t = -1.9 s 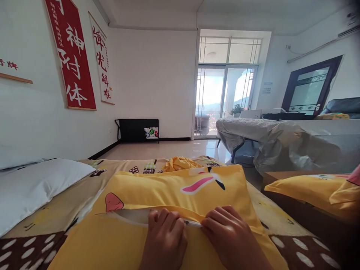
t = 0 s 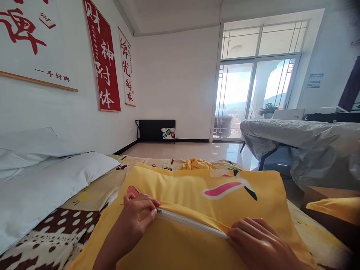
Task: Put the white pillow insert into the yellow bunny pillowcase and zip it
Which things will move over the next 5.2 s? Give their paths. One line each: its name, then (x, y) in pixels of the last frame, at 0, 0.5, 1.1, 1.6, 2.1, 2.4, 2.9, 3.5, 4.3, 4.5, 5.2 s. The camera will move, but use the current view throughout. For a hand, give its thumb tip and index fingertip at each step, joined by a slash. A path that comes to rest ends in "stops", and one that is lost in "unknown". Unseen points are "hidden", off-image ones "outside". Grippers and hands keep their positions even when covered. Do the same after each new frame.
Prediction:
pillow in yellow bunny pillowcase: (188, 225) (179, 231) (183, 221) (182, 210) stops
left hand: (155, 208)/(157, 218) (155, 201)/(159, 211) (156, 200)/(158, 210) (139, 200)/(139, 210) (130, 202)/(132, 206) (127, 201)/(130, 205) (128, 198)/(128, 207) (134, 200)/(137, 207) (129, 200)/(125, 208) (125, 200)/(120, 205) (128, 201)/(126, 207)
right hand: (231, 235)/(231, 243) (173, 212)/(166, 213) (166, 200)/(163, 207) (165, 202)/(160, 210) (163, 205)/(159, 211) (164, 205)/(160, 212) (165, 205)/(161, 212) (166, 204)/(161, 212) stops

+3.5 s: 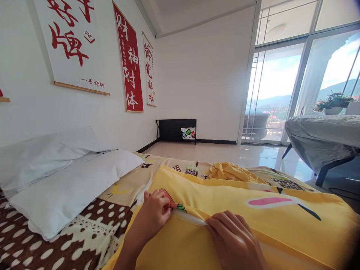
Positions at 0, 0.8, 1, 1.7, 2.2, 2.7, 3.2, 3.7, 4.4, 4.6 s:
pillow in yellow bunny pillowcase: (235, 234) (235, 235) (235, 235) (233, 236) (233, 236) (233, 236) (232, 235) (229, 236) (228, 233) (227, 233)
left hand: (170, 206)/(173, 214) (164, 204)/(161, 213) (160, 204)/(155, 208) (162, 205)/(161, 211) (167, 201)/(168, 204) (166, 202)/(168, 209) (162, 202)/(163, 208) (160, 203)/(162, 210) (161, 202)/(167, 205) (165, 209)/(171, 211)

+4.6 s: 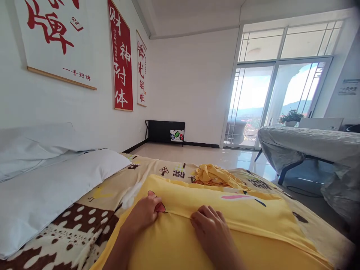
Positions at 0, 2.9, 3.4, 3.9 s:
pillow in yellow bunny pillowcase: (209, 229) (202, 260) (200, 245) (200, 245)
left hand: (153, 210)/(159, 212) (105, 260)/(103, 261) unknown

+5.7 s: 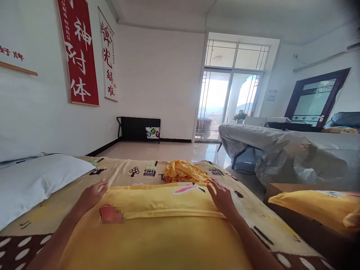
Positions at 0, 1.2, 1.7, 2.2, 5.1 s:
pillow in yellow bunny pillowcase: (163, 231) (160, 261) (161, 265) (162, 269) outside
left hand: (108, 185)/(109, 184) outside unknown
right hand: (207, 186)/(207, 180) outside unknown

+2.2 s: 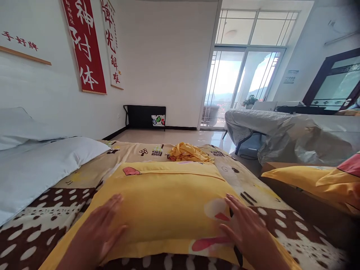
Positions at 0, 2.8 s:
right hand: (225, 227)/(226, 202) (236, 182)/(231, 180)

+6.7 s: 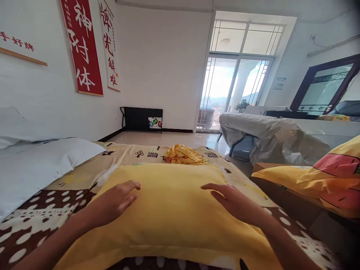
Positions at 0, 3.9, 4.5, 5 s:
pillow in yellow bunny pillowcase: (169, 211) (166, 184) (166, 193) (165, 187)
left hand: (134, 197)/(140, 192) (110, 161)/(110, 161) unknown
right hand: (207, 206)/(202, 194) (220, 164)/(221, 162) (223, 168)/(222, 168) (211, 160)/(210, 157)

